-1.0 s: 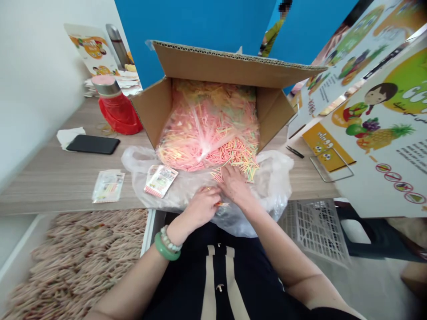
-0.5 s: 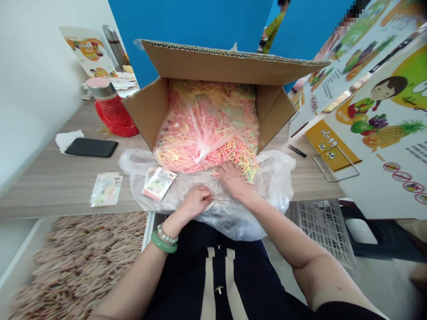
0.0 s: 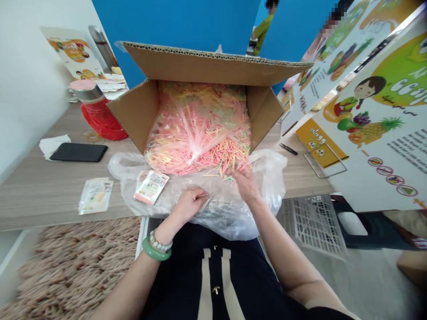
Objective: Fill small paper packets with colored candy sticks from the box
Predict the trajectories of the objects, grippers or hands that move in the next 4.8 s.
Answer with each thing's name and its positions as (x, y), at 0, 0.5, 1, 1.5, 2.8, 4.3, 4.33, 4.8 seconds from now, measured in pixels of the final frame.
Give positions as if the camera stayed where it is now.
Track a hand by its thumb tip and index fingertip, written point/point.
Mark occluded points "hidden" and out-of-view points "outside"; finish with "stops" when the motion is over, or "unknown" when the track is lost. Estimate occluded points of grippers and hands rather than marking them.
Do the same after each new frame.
small printed paper packet: (204, 201) (214, 180) (210, 191) (195, 186) (207, 191) (206, 189) (207, 189) (206, 186)
bunch of colored candy sticks: (232, 174) (221, 177) (233, 173) (237, 166) (223, 171) (214, 175) (214, 176) (207, 179)
left hand: (208, 196)/(206, 203) (215, 185)/(216, 185) (214, 191)/(211, 196) (204, 183)/(202, 182) (212, 184)/(210, 183) (212, 189)/(209, 191) (213, 190)/(209, 192) (212, 185)/(207, 190)
right hand: (231, 169)/(229, 170) (219, 180)/(217, 181) (230, 167)/(229, 168) (236, 164)/(233, 165) (226, 156)/(225, 159) unknown

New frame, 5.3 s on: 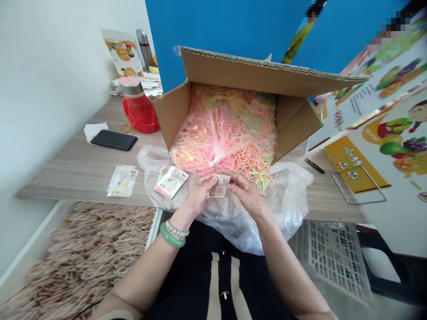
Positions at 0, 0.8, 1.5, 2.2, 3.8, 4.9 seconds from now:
small printed paper packet: (219, 186) (130, 175) (127, 179) stops
small printed paper packet: hidden (168, 182) (176, 182) hidden (243, 221) (235, 203)
left hand: (220, 178)/(220, 181) (130, 172)/(133, 174) (179, 185)/(176, 181) (252, 217)/(256, 221) (249, 215)/(247, 217) (232, 206)/(236, 208)
right hand: (227, 185)/(224, 179) (177, 193)/(169, 188) (182, 195)/(174, 191) (260, 190)/(267, 189) (270, 181)/(264, 180) (262, 176)/(258, 173)

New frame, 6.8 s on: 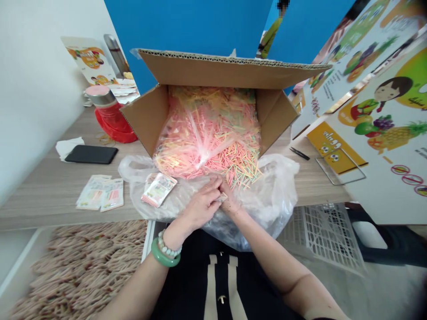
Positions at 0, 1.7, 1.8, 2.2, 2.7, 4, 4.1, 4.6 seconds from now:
small printed paper packet: (222, 197) (218, 197) (217, 196) (215, 192) (215, 191) (247, 182) (247, 182) (243, 178)
bunch of colored candy sticks: hidden (232, 178) (228, 177) (220, 182) (220, 181) (247, 173) (248, 172) hidden
left hand: (220, 201)/(222, 203) (221, 195)/(216, 197) unknown
right hand: (208, 189)/(208, 184) (236, 161)/(233, 166) (232, 161)/(227, 166) (222, 171)/(223, 176) (224, 172)/(224, 176) (255, 164)/(255, 168) (256, 164)/(255, 168) (246, 163)/(246, 166)

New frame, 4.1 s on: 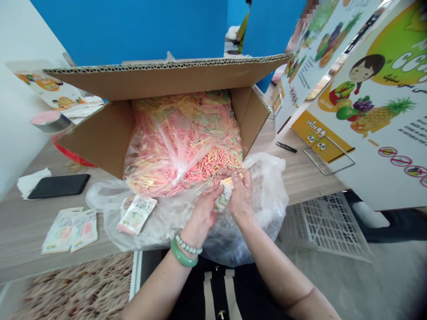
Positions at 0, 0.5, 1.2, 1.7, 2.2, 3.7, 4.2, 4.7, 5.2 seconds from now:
small printed paper packet: (224, 196) (222, 191) (218, 185) (203, 194) (159, 234) (77, 236) stops
small printed paper packet: hidden hidden hidden hidden (111, 234) (200, 239) (215, 226) (186, 208) (171, 208)
left hand: (227, 187)/(226, 184) (226, 185)/(226, 189) (222, 177)/(224, 179) (202, 183)/(204, 183) (166, 220)/(173, 220) (202, 232)/(202, 237) (218, 214)/(218, 221) (188, 203)/(189, 201) (173, 201)/(175, 196)
right hand: (235, 172)/(236, 176) (226, 172)/(227, 174) (218, 170)/(214, 164) (213, 192)/(209, 187) (175, 221)/(173, 219) (232, 195)/(228, 192) (231, 177)/(231, 173) (232, 175)/(228, 177) (195, 190)/(194, 194)

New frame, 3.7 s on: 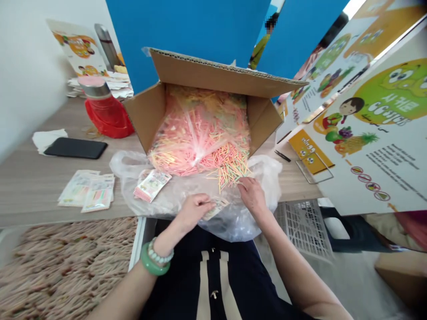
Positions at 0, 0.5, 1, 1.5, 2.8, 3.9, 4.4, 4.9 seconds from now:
small printed paper packet: (216, 207) (222, 205) (204, 183) (194, 179) (204, 186) (204, 184) (207, 188) (208, 185)
bunch of colored candy sticks: hidden hidden hidden (214, 172) (235, 178) (223, 178) (217, 168) (209, 176)
left hand: (216, 203)/(214, 209) (224, 197)/(223, 202) (207, 180)/(204, 180) (197, 174)/(195, 173) (206, 182)/(204, 181) (209, 185)/(202, 189) (213, 190)/(204, 195) (214, 187)/(206, 191)
right hand: (238, 183)/(234, 181) (237, 170)/(236, 168) (240, 167)/(235, 169) (210, 172)/(207, 176) (237, 166)/(236, 168) (226, 166)/(222, 170) (224, 154)/(216, 160) (206, 170)/(205, 178)

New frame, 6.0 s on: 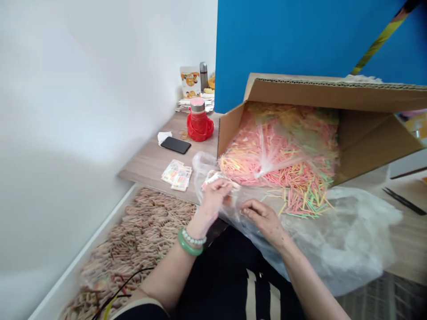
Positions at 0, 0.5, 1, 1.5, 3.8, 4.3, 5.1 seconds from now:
small printed paper packet: (225, 189) (185, 171) (181, 172) (180, 171) (184, 174) stops
small printed paper packet: (217, 181) (217, 181) (217, 181) (217, 180) hidden hidden (288, 249)
left hand: (234, 186)/(232, 190) (190, 171)/(191, 175) (180, 174)/(173, 167) (191, 181)/(188, 176) unknown
right hand: (246, 210)/(244, 212) (222, 194)/(212, 186) (218, 188)/(213, 193) (214, 190)/(213, 188) (315, 209)/(300, 199) (306, 199)/(299, 198) (313, 196)/(308, 197)

